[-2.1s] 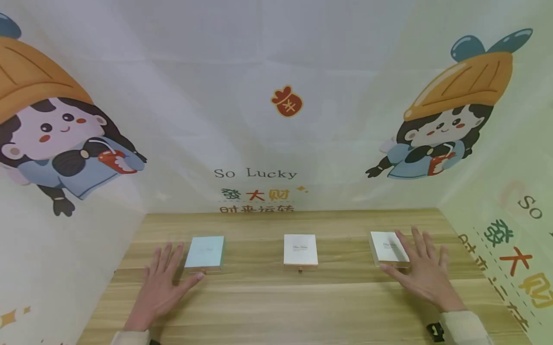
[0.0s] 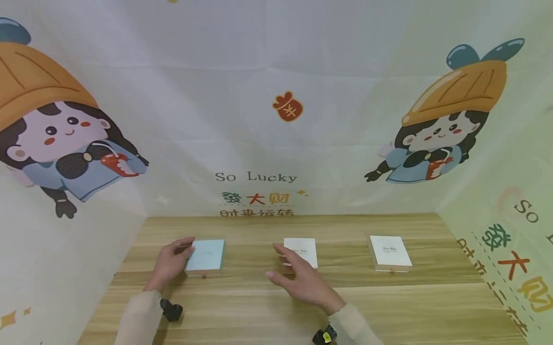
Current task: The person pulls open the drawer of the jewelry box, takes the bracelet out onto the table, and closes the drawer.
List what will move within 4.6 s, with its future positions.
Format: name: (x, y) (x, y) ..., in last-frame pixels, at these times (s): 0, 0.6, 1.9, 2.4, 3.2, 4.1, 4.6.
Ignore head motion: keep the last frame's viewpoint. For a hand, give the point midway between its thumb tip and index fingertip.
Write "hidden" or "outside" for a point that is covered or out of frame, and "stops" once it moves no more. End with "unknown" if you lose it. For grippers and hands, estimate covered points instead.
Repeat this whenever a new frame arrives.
left hand: (193, 237) (194, 239) (195, 238) (195, 238) (193, 246) (194, 264) (196, 267)
right hand: (265, 251) (243, 256) (214, 259) (217, 262) (226, 253) (227, 243) (226, 241)

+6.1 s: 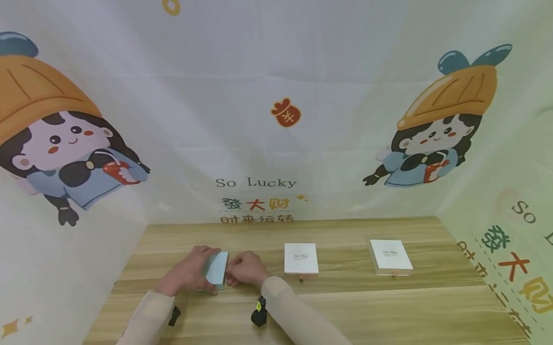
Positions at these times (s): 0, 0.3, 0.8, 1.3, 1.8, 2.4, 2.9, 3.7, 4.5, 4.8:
right hand: (224, 263) (225, 263) (226, 263) (227, 263) (232, 263) (240, 263) (241, 263) (246, 264) (253, 262) (253, 262)

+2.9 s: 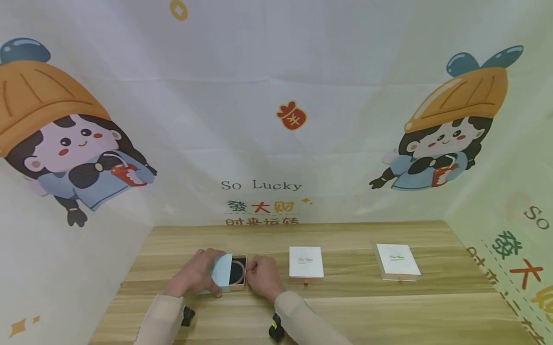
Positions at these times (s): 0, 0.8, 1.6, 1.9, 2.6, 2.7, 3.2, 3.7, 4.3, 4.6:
right hand: (246, 265) (250, 266) (258, 265) (258, 265) (255, 257) (253, 255) (239, 258) (231, 263) (232, 266) (234, 267)

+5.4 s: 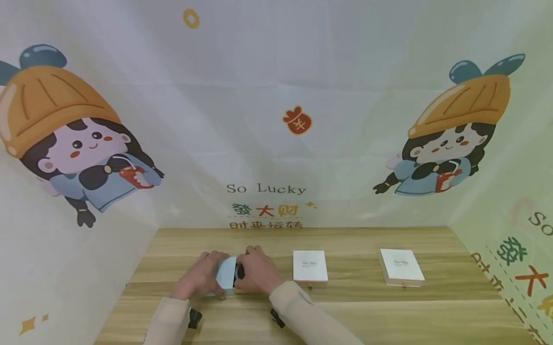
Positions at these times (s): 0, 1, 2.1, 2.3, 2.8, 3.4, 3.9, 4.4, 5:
pale bangle bracelet: (242, 273) (234, 301) hidden hidden hidden outside stops
right hand: (235, 266) (224, 289) outside outside outside (214, 331) (224, 295) (241, 257) (259, 255)

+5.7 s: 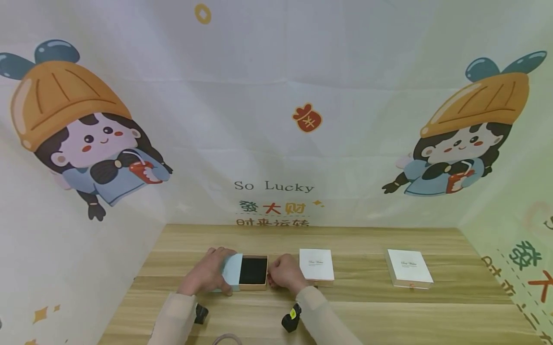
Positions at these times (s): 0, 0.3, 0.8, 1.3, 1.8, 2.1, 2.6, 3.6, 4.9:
left hand: (231, 266) (231, 266) (231, 266) (231, 266) (231, 266) (231, 265) (231, 266) (231, 265) (208, 270)
right hand: (265, 266) (265, 266) (261, 265) (258, 265) (256, 266) (252, 266) (245, 267) (239, 262) (233, 253)

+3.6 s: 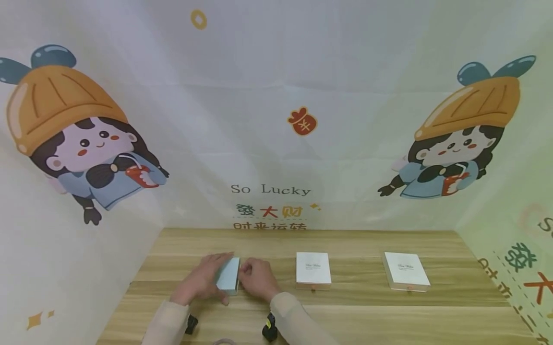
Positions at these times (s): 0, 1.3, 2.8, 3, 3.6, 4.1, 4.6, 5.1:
left hand: (228, 269) (204, 274) (207, 262) (208, 260) (210, 254) (211, 252) (211, 252) (212, 247)
right hand: (236, 266) (230, 257) (238, 267) (239, 269) (235, 278) (233, 281) (234, 281) (245, 280)

